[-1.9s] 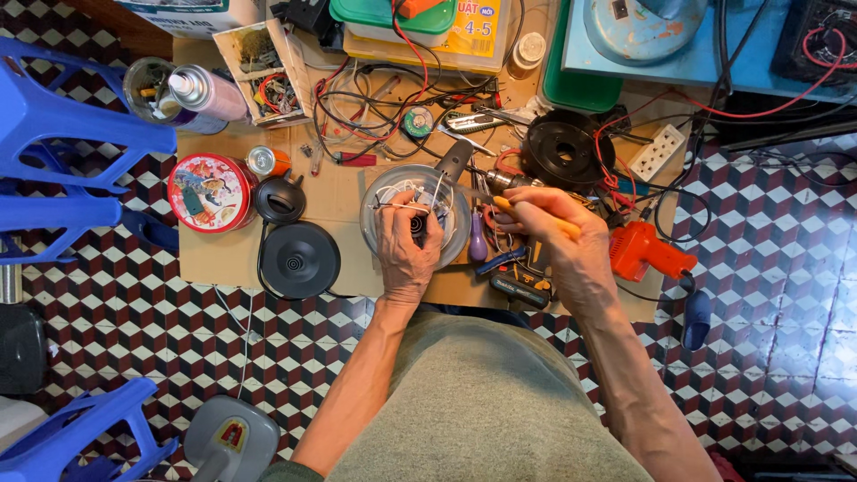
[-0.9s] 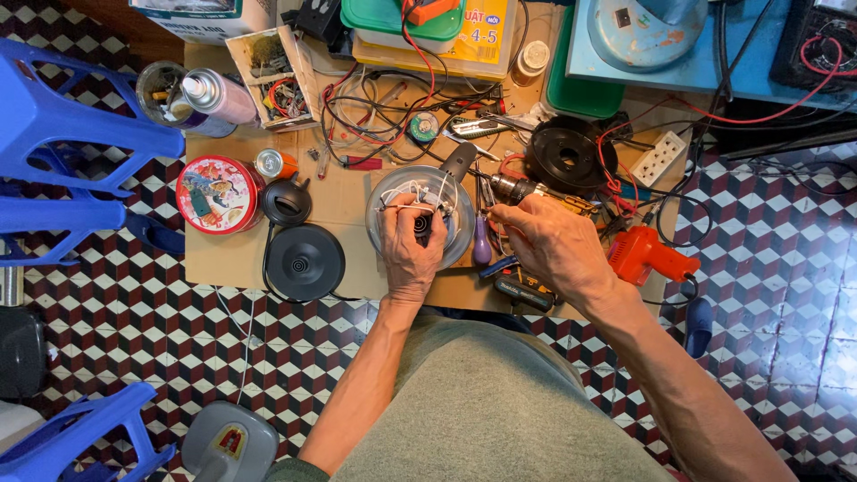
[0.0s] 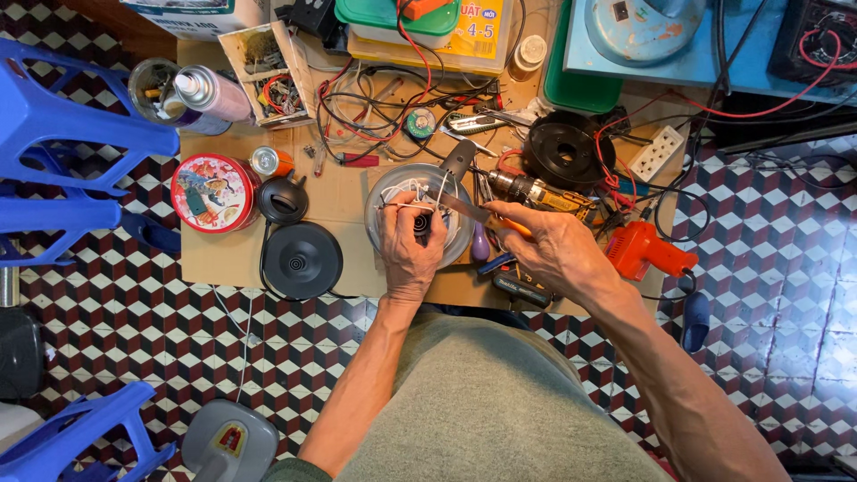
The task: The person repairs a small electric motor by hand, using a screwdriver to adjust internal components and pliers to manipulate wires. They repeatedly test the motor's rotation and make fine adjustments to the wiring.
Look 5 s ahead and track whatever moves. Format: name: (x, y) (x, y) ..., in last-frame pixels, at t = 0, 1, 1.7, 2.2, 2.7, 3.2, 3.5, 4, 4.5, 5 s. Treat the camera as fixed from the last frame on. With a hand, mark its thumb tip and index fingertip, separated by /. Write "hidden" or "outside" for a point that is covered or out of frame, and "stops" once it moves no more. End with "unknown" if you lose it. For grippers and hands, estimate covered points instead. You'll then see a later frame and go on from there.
knife with orange handle: (495, 221) (495, 238) (496, 238) (496, 239) (495, 239) (491, 237) (487, 233) stops
right hand: (506, 236)/(491, 208) (508, 259)/(502, 235) (506, 256)/(501, 232) (509, 257)/(503, 235) (507, 260)/(500, 235) (496, 251)/(493, 228) (493, 240)/(505, 253) (490, 241)/(500, 247) (500, 254)/(503, 237) (489, 246)/(506, 248)

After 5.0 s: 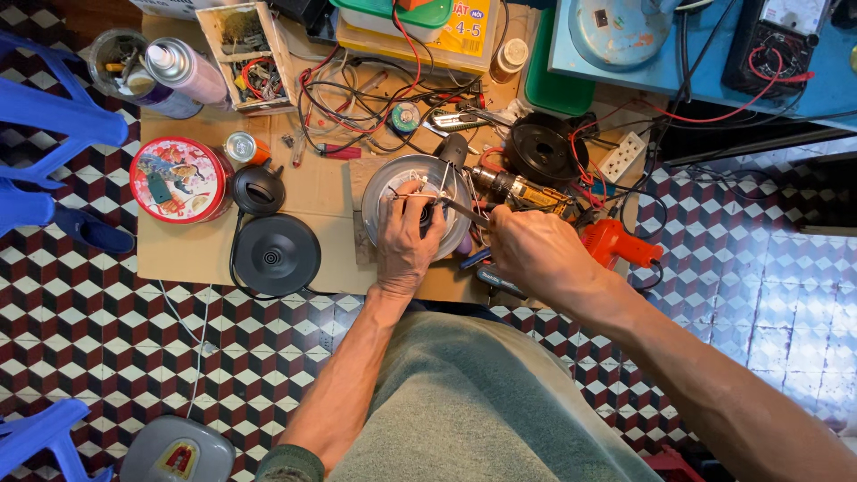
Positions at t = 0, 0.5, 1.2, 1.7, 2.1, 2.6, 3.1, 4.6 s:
knife with orange handle: (485, 222) (484, 216) (473, 212) (474, 210) (472, 212) (477, 198) (529, 205) (464, 153)
left hand: (436, 213)/(432, 201) (432, 207)/(426, 200) (432, 205)/(423, 199) (428, 207)/(422, 200) (429, 209)/(421, 200) (429, 205)/(418, 195) (412, 183)/(401, 181) (408, 165)/(408, 157)
right hand: (492, 235)/(508, 238) (485, 222)/(492, 226) (487, 234)/(480, 208) (485, 221)/(478, 211) (497, 233)/(495, 231) (501, 243)/(494, 211) (529, 217)/(528, 205) (441, 257)/(441, 224)

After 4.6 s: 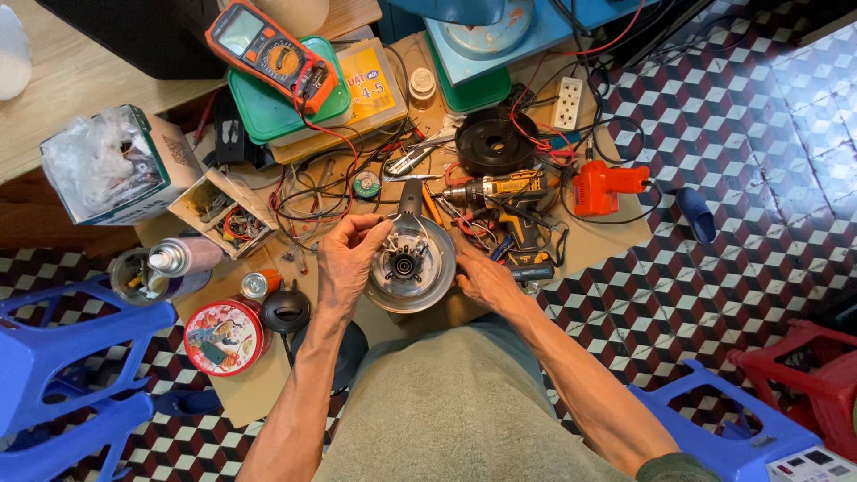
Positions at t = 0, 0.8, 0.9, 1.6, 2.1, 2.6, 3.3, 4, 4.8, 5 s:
steel electric kettle with black handle and exposed wiring: (407, 262) (399, 265) (397, 265) (410, 257) (408, 264) (407, 250) (386, 258) (385, 259) (391, 256) (399, 255)
yellow and black cordless drill: (514, 204) (514, 204) (514, 204) (514, 204) (514, 204) (516, 199) (505, 203) (572, 154) (548, 147) (548, 147)
left hand: (385, 226)/(382, 218) (368, 229)/(364, 227) (367, 230)/(362, 229) (379, 239)/(376, 238) (386, 256)/(380, 252) (407, 246)/(397, 243) (379, 251)/(372, 249) (382, 250)/(376, 249) (381, 249)/(374, 241) (388, 246)/(380, 238)
right hand: (463, 275)/(448, 247) (554, 234)/(556, 223) (579, 233)/(581, 224) (460, 223)/(455, 208) (444, 158)/(431, 144) (520, 244)/(536, 224) (507, 245)/(526, 228) (549, 193)/(567, 193) (541, 183)/(541, 179) (445, 205)/(449, 198)

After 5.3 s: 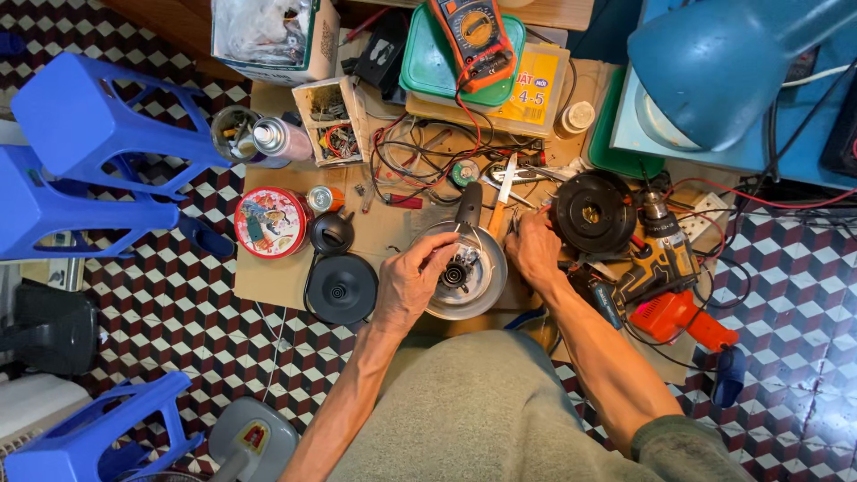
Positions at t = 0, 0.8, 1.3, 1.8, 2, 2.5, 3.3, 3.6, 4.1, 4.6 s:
steel electric kettle with black handle and exposed wiring: (458, 269) (470, 273) (458, 271) (469, 267) (470, 267) (470, 267) (468, 266) (470, 267) (480, 261) (494, 259)
long-nose pliers with red and black handles: (517, 233) (627, 260) (530, 279) (499, 273) (496, 270) (493, 268) (490, 268) (493, 265) (516, 263) (525, 261)
left hand: (453, 251)/(451, 235) (453, 249)/(456, 237) (451, 232)/(451, 220) (449, 231)/(447, 222) (444, 232)/(445, 222) (446, 235)/(444, 224) (448, 235)/(445, 228) (451, 235)/(449, 228) (468, 230)/(462, 228) (474, 230)/(468, 226)
right hand: (512, 233)/(523, 224) (606, 243)/(596, 246) (493, 286)/(486, 290) (465, 288)/(447, 305) (461, 289)/(439, 304) (465, 290)/(442, 308) (464, 291)/(445, 310) (471, 287)/(456, 309) (492, 277)/(473, 303) (494, 275)/(479, 303)

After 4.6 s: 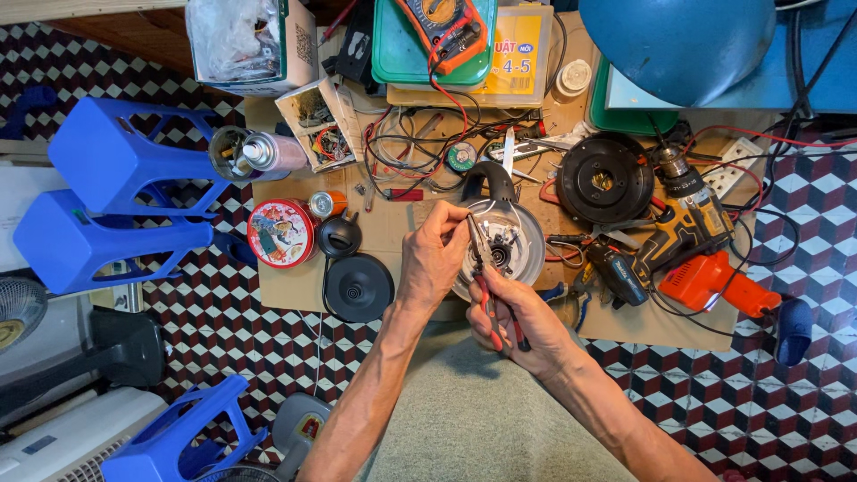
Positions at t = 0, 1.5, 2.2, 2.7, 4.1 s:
steel electric kettle with black handle and exposed wiring: (495, 248) (517, 235) (515, 232) (514, 232) (507, 234)
long-nose pliers with red and black handles: (486, 274) (498, 269) (489, 275) (488, 275) (505, 278)
right hand: (495, 266)/(481, 297) (495, 270)/(488, 295) (488, 278)/(479, 303) (486, 279)/(478, 303) (507, 283)/(492, 304)

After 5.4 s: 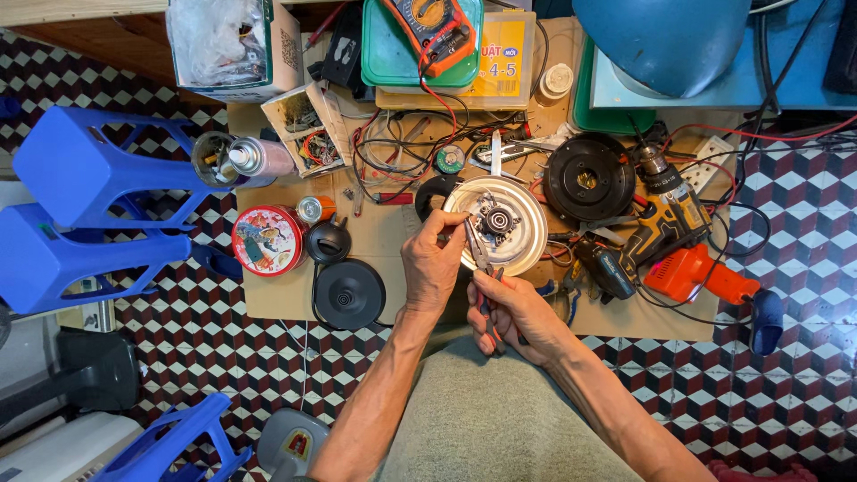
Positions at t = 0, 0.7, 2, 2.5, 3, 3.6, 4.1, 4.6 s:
long-nose pliers with red and black handles: (485, 273) (483, 274) (482, 274) (486, 271) (486, 271) (481, 270) (480, 270) (516, 278)
right hand: (484, 272)/(477, 300) (480, 275)/(467, 297) (481, 273)/(473, 298) (486, 272)/(470, 291) (483, 272)/(475, 298) (474, 271)/(471, 297) (473, 272)/(472, 299) (511, 287)/(503, 304)

